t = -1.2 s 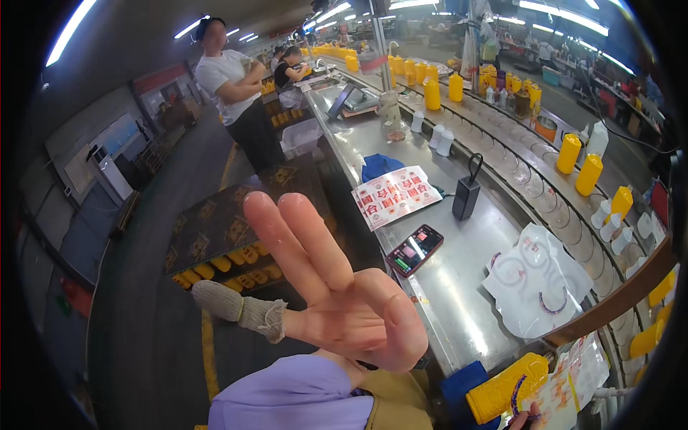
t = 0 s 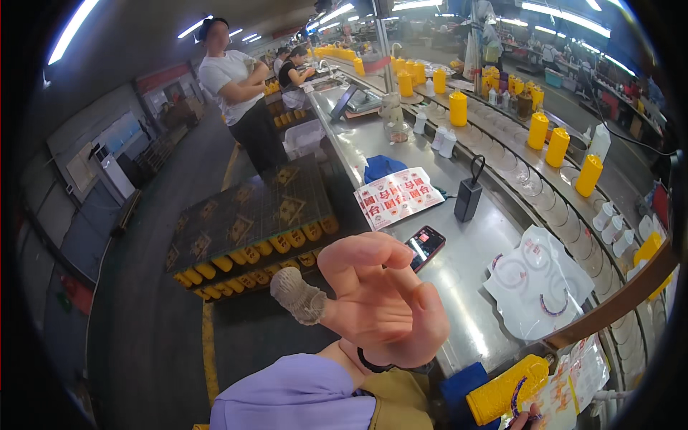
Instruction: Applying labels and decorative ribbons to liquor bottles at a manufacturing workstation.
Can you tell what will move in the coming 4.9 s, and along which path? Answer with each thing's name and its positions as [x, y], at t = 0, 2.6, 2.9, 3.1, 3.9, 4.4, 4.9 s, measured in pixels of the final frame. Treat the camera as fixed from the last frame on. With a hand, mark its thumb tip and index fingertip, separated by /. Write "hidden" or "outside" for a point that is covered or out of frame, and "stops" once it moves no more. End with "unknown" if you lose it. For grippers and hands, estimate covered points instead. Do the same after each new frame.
blue patterned curved decal strip: [516, 395] hidden hidden hidden [572, 396] [573, 371] [563, 378]
small green and black scraper: hidden hidden hidden hidden [576, 413] [580, 388] [574, 389]
left hand: [422, 286]/[321, 260] [487, 311]/[491, 265] [497, 326]/[505, 300] [498, 358]/[515, 319] [511, 401]/[529, 352] [515, 400]/[532, 348] [517, 400]/[544, 356]

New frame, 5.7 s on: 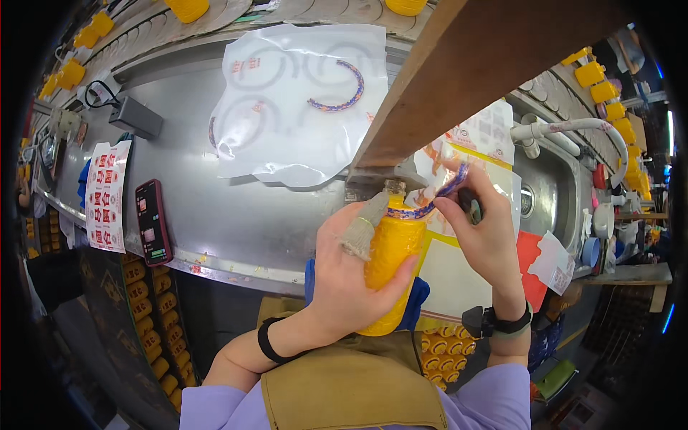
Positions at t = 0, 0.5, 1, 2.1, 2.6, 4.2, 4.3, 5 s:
blue patterned curved decal strip: [426, 209] [397, 213] [397, 214] [401, 212] [391, 210] [399, 213] [401, 213] [393, 211]
small green and black scraper: [471, 207] [444, 264] [449, 257] [445, 256] [457, 254] [447, 254] [449, 253] [471, 258]
left hand: [399, 258]/[380, 208] [403, 262]/[380, 207] [389, 259]/[372, 209] [400, 270]/[390, 214] [376, 266]/[358, 201] [396, 275]/[386, 219] [395, 275]/[383, 217] [375, 278]/[361, 203]
right hand: [446, 198]/[451, 160] [409, 247]/[416, 218] [414, 240]/[421, 221] [411, 240]/[414, 215] [423, 232]/[428, 211] [412, 237]/[417, 216] [416, 235]/[422, 216] [438, 235]/[441, 218]

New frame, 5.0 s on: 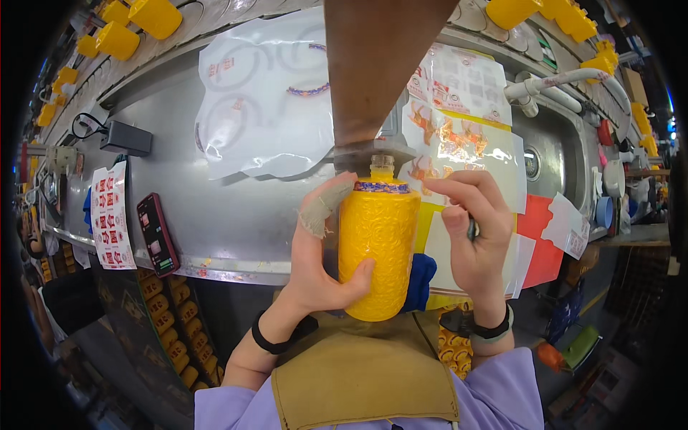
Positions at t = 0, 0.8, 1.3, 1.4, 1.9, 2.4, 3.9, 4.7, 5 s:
blue patterned curved decal strip: [382, 187] [383, 190] [383, 190] [383, 190] [382, 191] [400, 188] [396, 186] [376, 179] [384, 183]
small green and black scraper: [472, 229] [444, 237] [444, 235] [445, 235] [444, 235] [462, 235] [402, 310] [401, 316] [417, 314]
left hand: [373, 260]/[347, 183] [385, 257]/[369, 195] [384, 256]/[372, 195] [384, 256]/[372, 195] [385, 257]/[368, 192] [378, 249]/[375, 185] [301, 161]/[352, 170] [326, 206]/[348, 165] [360, 227]/[357, 180]
right hand: [432, 207]/[435, 188] [407, 219]/[402, 190] [409, 218]/[400, 191] [408, 218]/[400, 191] [409, 218]/[400, 191] [428, 216]/[416, 186] [403, 291]/[406, 242] [407, 298]/[403, 248] [374, 326]/[407, 246]

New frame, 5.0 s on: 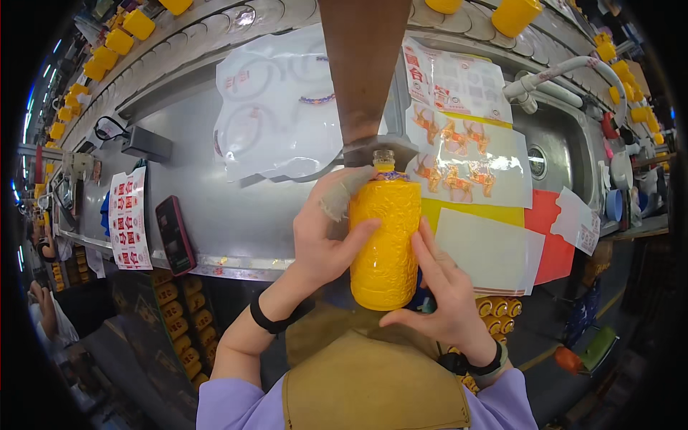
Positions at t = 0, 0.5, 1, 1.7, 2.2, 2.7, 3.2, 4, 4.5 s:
small green and black scraper: [426, 303] [439, 225] [437, 225] [452, 245] [435, 227] [433, 225] [452, 232] [441, 226] [440, 225]
left hand: [369, 219]/[364, 174] [381, 225]/[372, 181] [382, 222]/[367, 180] [365, 217]/[355, 180] [369, 223]/[355, 180] [385, 232]/[364, 180] [389, 254]/[350, 172] [388, 249]/[370, 185] [389, 247]/[379, 185]
right hand: [384, 318]/[414, 236] [393, 225]/[409, 169] [393, 216]/[406, 178] [410, 242]/[433, 188] [391, 224]/[404, 176] [391, 221]/[402, 179] [410, 226]/[426, 182] [400, 221]/[410, 184] [399, 219]/[404, 180]

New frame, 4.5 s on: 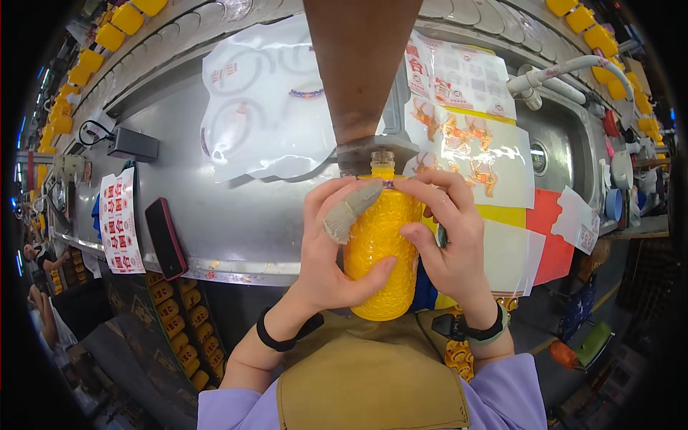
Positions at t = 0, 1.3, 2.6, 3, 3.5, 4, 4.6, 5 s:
yellow embossed liquor bottle: [382, 247] [381, 247] [381, 248] [380, 249] [383, 248] [380, 249] [387, 250] [393, 238]
small green and black scraper: [442, 234] [426, 301] [406, 317] [408, 307] [403, 323] [406, 305] hidden hidden
left hand: [387, 255]/[376, 190] [276, 171]/[337, 156] [304, 165]/[370, 176] [303, 162]/[373, 176] [302, 169]/[348, 168] [303, 158]/[367, 172] [355, 173]/[366, 171] [369, 138]/[367, 151]
right hand: [397, 227]/[403, 184] [379, 329]/[426, 231] [412, 292]/[415, 239] [410, 293]/[428, 235] [407, 295]/[408, 249] [412, 295]/[418, 237] [401, 289]/[438, 228] [392, 281]/[409, 221]

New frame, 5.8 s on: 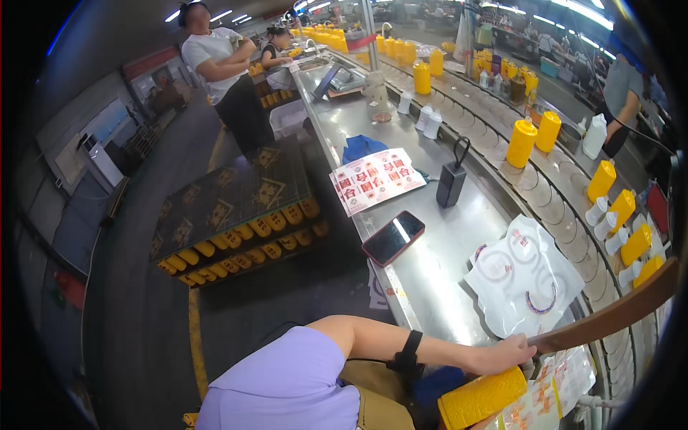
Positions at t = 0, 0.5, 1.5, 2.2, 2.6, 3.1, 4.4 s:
yellow embossed liquor bottle: [483, 398] [483, 399] [482, 397] [480, 394] [482, 393] [482, 396] [475, 374]
small green and black scraper: hidden hidden hidden hidden [449, 427] [442, 426] outside
left hand: [535, 352]/[521, 355] [533, 350]/[520, 355] [531, 350]/[520, 354] [522, 345]/[515, 350] [523, 330]/[516, 350] [519, 387]/[519, 373] [433, 393]/[466, 356]
right hand: [451, 412]/[504, 401] [451, 417]/[503, 403] [451, 415]/[501, 403] [449, 411]/[497, 404] [450, 419]/[497, 406] [440, 425]/[495, 408] outside

